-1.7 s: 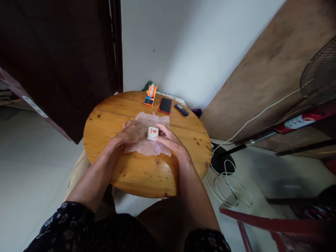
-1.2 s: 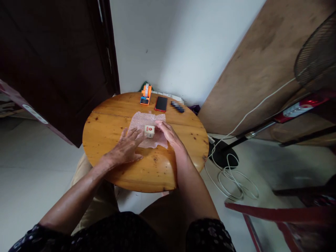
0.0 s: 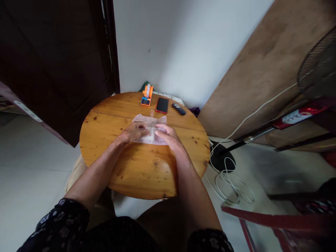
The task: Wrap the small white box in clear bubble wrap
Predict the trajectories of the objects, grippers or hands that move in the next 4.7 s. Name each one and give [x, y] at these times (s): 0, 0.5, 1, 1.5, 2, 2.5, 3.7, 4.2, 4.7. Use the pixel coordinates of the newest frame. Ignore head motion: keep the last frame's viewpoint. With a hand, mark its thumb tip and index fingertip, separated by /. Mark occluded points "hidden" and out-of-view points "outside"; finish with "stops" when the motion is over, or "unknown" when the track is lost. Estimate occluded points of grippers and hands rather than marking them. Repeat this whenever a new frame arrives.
left hand: [151, 133]/[146, 133] [149, 132]/[146, 134] [150, 132]/[148, 130] [135, 130]/[137, 126] [130, 133]/[126, 129] [145, 133]/[143, 133] [147, 137]/[152, 134] stops
right hand: [155, 132]/[154, 126] [153, 133]/[153, 128] [155, 131]/[152, 130] [148, 138]/[144, 134] [144, 138]/[142, 131] [144, 138]/[144, 131] [161, 133]/[168, 126] [159, 135]/[162, 126] [152, 129]/[153, 127]

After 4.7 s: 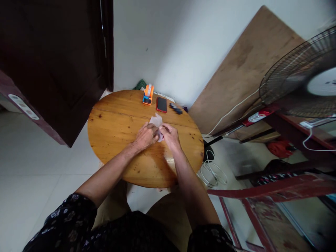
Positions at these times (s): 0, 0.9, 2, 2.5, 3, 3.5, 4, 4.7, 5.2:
left hand: [157, 135]/[159, 133] [155, 133]/[154, 127] [155, 133]/[151, 125] [156, 133]/[148, 117] [155, 134]/[154, 120] [154, 134]/[159, 128] [154, 134]/[152, 120] [152, 136]/[155, 129] [154, 133]/[154, 125]
right hand: [160, 128]/[158, 125] [160, 134]/[158, 122] [157, 128]/[157, 125] [162, 127]/[159, 126] [157, 123]/[161, 125] [159, 122]/[159, 120] [159, 132]/[158, 131] [156, 134]/[155, 131] [156, 135]/[155, 129]

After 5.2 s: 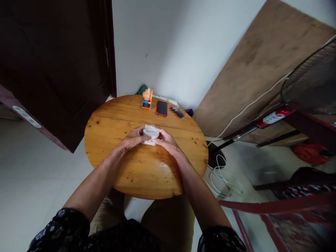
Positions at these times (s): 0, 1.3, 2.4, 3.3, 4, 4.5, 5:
clear bubble wrap sheet: [151, 134] [149, 138] [148, 139] [148, 138] [148, 139] [148, 138] [151, 142]
left hand: [150, 138]/[151, 130] [149, 134]/[148, 128] [147, 133]/[148, 129] [139, 127]/[137, 125] [144, 133]/[144, 130] [145, 134]/[145, 131] [152, 140]/[149, 132]
right hand: [152, 140]/[152, 133] [154, 132]/[150, 133] [149, 139]/[147, 137] [165, 129]/[164, 128] [153, 136]/[150, 137] [152, 139]/[151, 133] [159, 131]/[157, 133]

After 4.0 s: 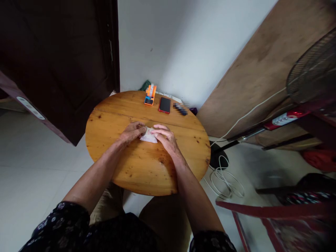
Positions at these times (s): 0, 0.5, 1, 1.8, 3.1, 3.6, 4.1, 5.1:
small white box with red logo: [150, 135] [150, 135] [152, 138] hidden [156, 138] stops
clear bubble wrap sheet: [149, 135] [150, 135] [152, 138] [158, 138] [155, 133] [156, 133] [151, 137] [146, 140]
left hand: [146, 129]/[145, 127] [147, 131]/[146, 127] [153, 137]/[151, 129] [158, 138]/[156, 122] [144, 130]/[143, 122] [147, 134]/[150, 123] [148, 158]/[155, 159] [156, 154]/[156, 128]
right hand: [154, 133]/[151, 133] [153, 135]/[152, 129] [161, 127]/[159, 130] [172, 104]/[170, 106] [170, 127]/[169, 126] [170, 128]/[168, 126] [170, 131]/[172, 124] [157, 142]/[155, 134]

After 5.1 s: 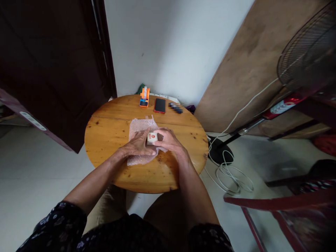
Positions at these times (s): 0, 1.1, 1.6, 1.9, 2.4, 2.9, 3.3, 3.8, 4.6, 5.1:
small white box with red logo: [152, 138] [175, 128] [175, 128] [175, 128] [175, 128] [174, 127] [155, 134] [151, 136] stops
right hand: [154, 142]/[152, 134] [138, 138]/[138, 138] [156, 148]/[154, 135] [156, 150]/[154, 134] [159, 144]/[157, 133] [171, 130]/[174, 123] [155, 140]/[153, 128] [155, 142]/[151, 128] [153, 142]/[150, 127] [154, 140]/[155, 124]

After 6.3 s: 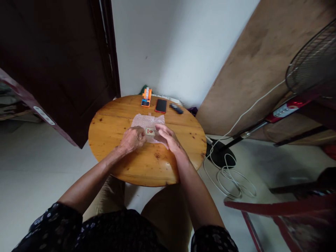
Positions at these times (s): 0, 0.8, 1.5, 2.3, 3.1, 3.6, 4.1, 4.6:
clear bubble wrap sheet: [148, 130] [150, 127] [149, 127] [147, 127] [150, 124] [150, 127] [154, 129] [155, 129]
left hand: [143, 137]/[144, 138] [149, 130]/[145, 130] [147, 130]/[144, 131] [133, 131]/[127, 127] [146, 130]/[145, 131] [147, 135]/[150, 134] [148, 136]/[153, 132] [149, 136]/[154, 133]
right hand: [157, 132]/[154, 125] [158, 130]/[160, 134] [152, 134]/[149, 132] [144, 138]/[142, 132] [147, 138]/[146, 130] [157, 133]/[154, 127] [159, 133]/[163, 127] [159, 132]/[159, 128]

